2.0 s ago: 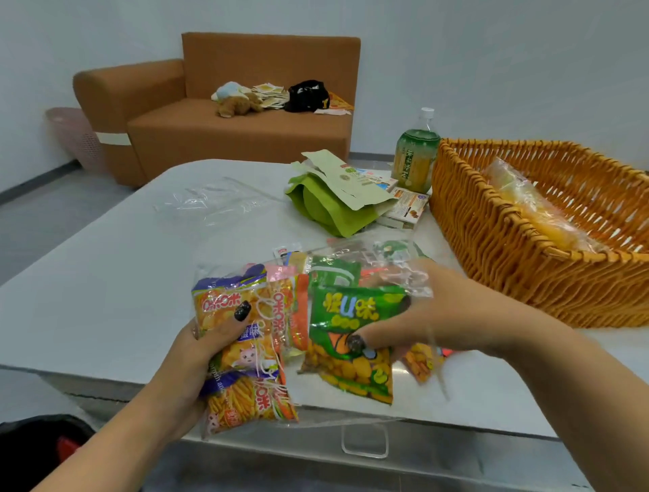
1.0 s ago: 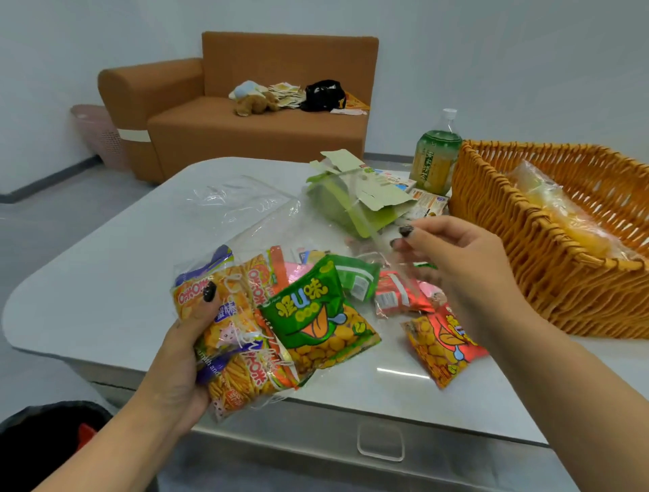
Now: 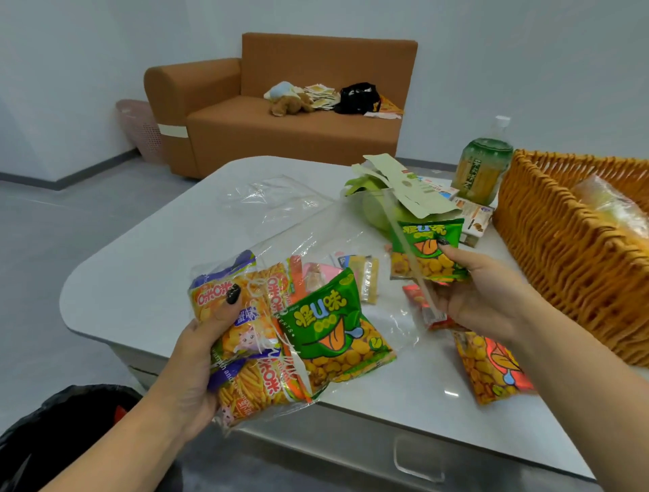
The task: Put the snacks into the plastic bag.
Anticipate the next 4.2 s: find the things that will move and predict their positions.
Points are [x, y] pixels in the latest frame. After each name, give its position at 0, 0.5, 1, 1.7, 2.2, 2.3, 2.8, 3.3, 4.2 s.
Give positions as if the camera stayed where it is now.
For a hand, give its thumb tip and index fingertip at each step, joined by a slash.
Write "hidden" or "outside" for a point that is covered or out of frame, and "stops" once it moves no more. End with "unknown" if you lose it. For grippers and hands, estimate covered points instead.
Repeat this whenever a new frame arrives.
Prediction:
clear plastic bag with orange snack packets: [299, 309] [332, 323] [347, 325] [365, 349] [328, 313] [317, 310] [318, 305] [320, 299] [396, 351]
green snack packet: [333, 335] [364, 348] [366, 350] [414, 386] [375, 338] [366, 329] [363, 329] [367, 324] [451, 393]
green snack packet: [428, 250] [442, 285] [444, 318] [378, 309] [336, 277] [322, 269] [317, 273] [327, 267] [404, 316]
green snack packet: [484, 271] [484, 271] [484, 271] [484, 271] [484, 271] [484, 271] [455, 262] [483, 232] [545, 325]
left hand: [245, 325]/[273, 296] [291, 327]/[296, 299] [311, 322]/[306, 301] [340, 360]/[331, 319] [296, 299]/[304, 293] [273, 298]/[296, 289] [271, 299]/[289, 293] [292, 285]/[293, 286] [364, 337]/[357, 316]
right hand: [433, 248]/[415, 250] [456, 305]/[418, 277] [469, 332]/[438, 307] [383, 304]/[395, 291] [466, 232]/[468, 231] [485, 242]/[487, 237] [441, 269]/[471, 246] [484, 246]/[492, 215] [548, 348]/[503, 304]

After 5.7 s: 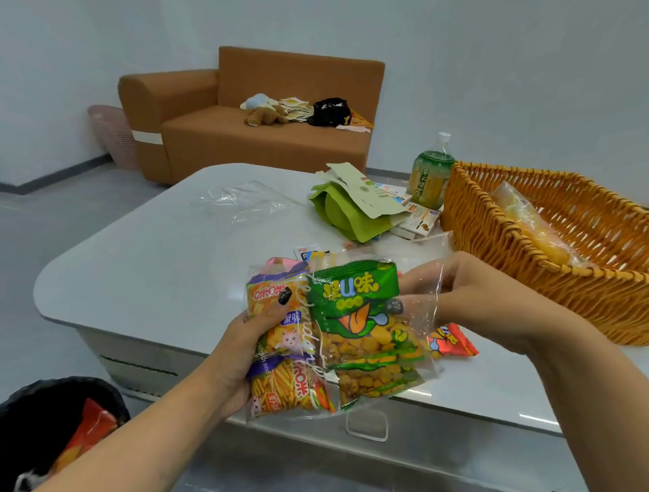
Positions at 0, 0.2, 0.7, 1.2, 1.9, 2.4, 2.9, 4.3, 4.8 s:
clear plastic bag with orange snack packets: [335, 330] [335, 335] [331, 326] [304, 281] [336, 311] [404, 292] [391, 289] [334, 294] [338, 296]
green snack packet: [377, 380] [376, 385] [375, 361] [348, 297] [376, 320] hidden hidden hidden hidden
green snack packet: [360, 312] [351, 327] [340, 305] [298, 260] [314, 277] hidden hidden hidden hidden
left hand: [303, 316]/[312, 305] [305, 316]/[316, 306] [296, 312]/[318, 305] [251, 277]/[285, 274] [290, 296]/[341, 305] [387, 273]/[446, 346] [364, 239]/[400, 271] [327, 292]/[321, 239] [295, 256]/[311, 245]
right hand: [394, 312]/[378, 310] [377, 333]/[385, 334] [380, 298]/[368, 309] [403, 245]/[405, 222] [373, 314]/[364, 247] [438, 273]/[399, 235] [414, 274]/[406, 246] [350, 290]/[365, 279] [405, 279]/[396, 249]

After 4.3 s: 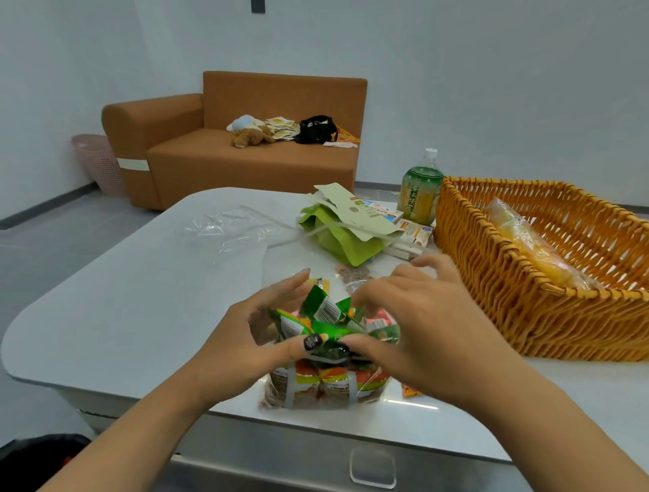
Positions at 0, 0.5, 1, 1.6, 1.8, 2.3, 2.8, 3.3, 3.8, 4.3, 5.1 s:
clear plastic bag with orange snack packets: [327, 340] [331, 343] [326, 341] [326, 336] [328, 337] [327, 353] [328, 355] [326, 348] [329, 343] [329, 344] [325, 334]
left hand: [319, 338]/[310, 276] [281, 304]/[298, 288] [271, 288]/[283, 292] [256, 275]/[274, 268] [253, 274]/[282, 273] [269, 299]/[275, 298] [264, 308]/[260, 275] [262, 298]/[256, 272] [270, 296]/[262, 275] [267, 287]/[257, 273] [272, 283]/[260, 285]
right hand: [343, 339]/[360, 321] [403, 318]/[391, 284] [414, 287]/[406, 287] [419, 268]/[402, 271] [437, 251]/[406, 281] [419, 301]/[406, 292] [423, 326]/[411, 299] [413, 334]/[402, 298] [397, 314]/[413, 292] [396, 323]/[417, 306] [389, 308]/[380, 301]

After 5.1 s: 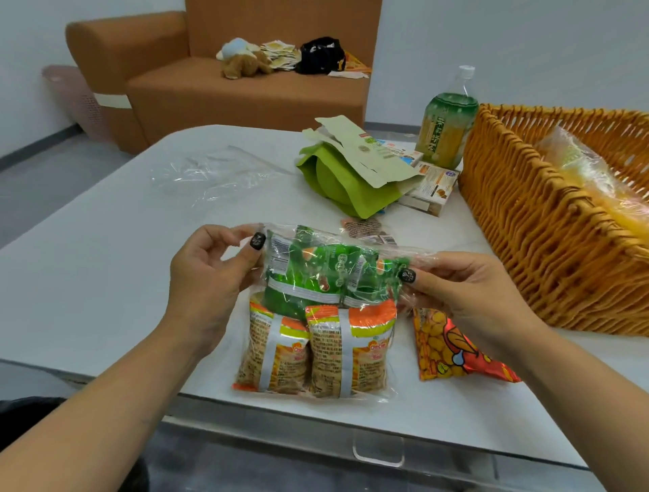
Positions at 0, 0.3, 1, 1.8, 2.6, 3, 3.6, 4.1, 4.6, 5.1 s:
clear plastic bag with orange snack packets: [324, 309] [324, 318] [311, 313] [310, 307] [336, 299] [326, 296] [320, 303] [358, 351] [347, 368] [353, 371]
left hand: [257, 242]/[240, 245] [256, 254]/[256, 247] [240, 257]/[256, 236] [253, 262]/[250, 266] [259, 243]/[280, 236] [255, 243]/[279, 242] [304, 325]/[260, 249] [348, 368]/[331, 281] [299, 324]/[311, 293] [324, 314]/[332, 310]
right hand: [411, 279]/[399, 268] [411, 287]/[399, 271] [415, 265]/[401, 237] [343, 311]/[387, 223] [423, 255]/[401, 238] [414, 269]/[405, 255] [434, 295]/[405, 263] [335, 322]/[340, 282] [330, 332]/[333, 303] [347, 347]/[343, 302]

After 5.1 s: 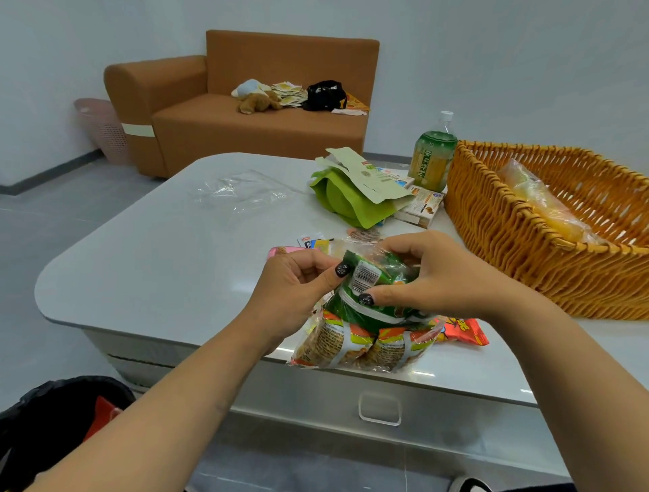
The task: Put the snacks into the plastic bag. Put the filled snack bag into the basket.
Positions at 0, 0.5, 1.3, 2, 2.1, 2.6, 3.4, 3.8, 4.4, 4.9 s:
clear plastic bag with orange snack packets: [365, 309] [383, 318] [381, 311] [415, 304] [428, 295] [618, 139] [630, 202] [592, 237] [630, 269] [618, 268]
wicker basket: [553, 228] [553, 228] [553, 228] [553, 228] [553, 228] [553, 228] [565, 237] [577, 252] [584, 273] [586, 274]
left hand: [346, 271]/[351, 271] [367, 261]/[372, 254] [367, 268]/[372, 257] [419, 246]/[408, 213] [426, 229]/[411, 203] [453, 200]/[457, 161] [582, 232]/[515, 212] [571, 249]/[519, 224] [591, 279]/[531, 244] [589, 280]/[526, 245]
right hand: [362, 292]/[358, 268] [400, 311]/[388, 279] [387, 304]/[382, 275] [435, 313]/[427, 275] [457, 309]/[452, 270] outside [631, 178]/outside [586, 230]/[622, 220] [616, 222]/[623, 220] [600, 226]/[611, 223]

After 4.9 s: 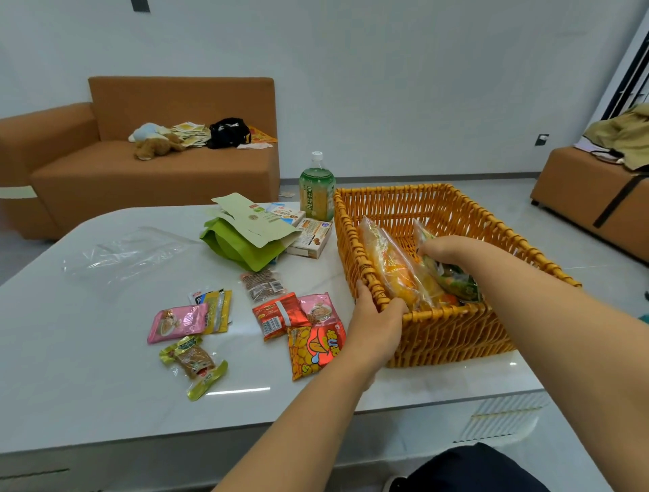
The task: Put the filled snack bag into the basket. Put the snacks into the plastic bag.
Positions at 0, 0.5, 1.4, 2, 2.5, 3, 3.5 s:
clear plastic bag with orange snack packets: [448, 272] [450, 252] stops
empty clear plastic bag: [127, 255] [127, 255] [127, 255] [134, 257] [144, 270] [219, 329] [173, 342]
wicker basket: [441, 276] [446, 276] [420, 270] stops
left hand: [401, 299]/[366, 273] [375, 300]/[349, 282] [128, 282]/[114, 257] [116, 280]/[111, 267] [116, 324]/[113, 308] [150, 404]/[152, 379] [100, 405]/[110, 369]
right hand: [419, 245]/[433, 239] [379, 219]/[392, 203] [251, 315]/[244, 304] [263, 321]/[256, 314] [259, 304]/[251, 311] [302, 311]/[285, 318] [269, 371]/[268, 319]

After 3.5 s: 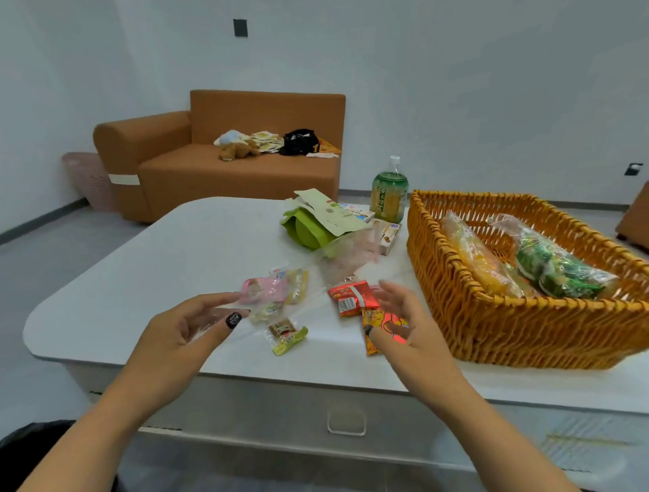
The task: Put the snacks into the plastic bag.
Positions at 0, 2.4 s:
empty clear plastic bag: [294, 284] [379, 367]
left hand: [240, 322]/[249, 295] [264, 300]/[272, 278]
right hand: [366, 328]/[369, 283] [373, 279]/[311, 297]

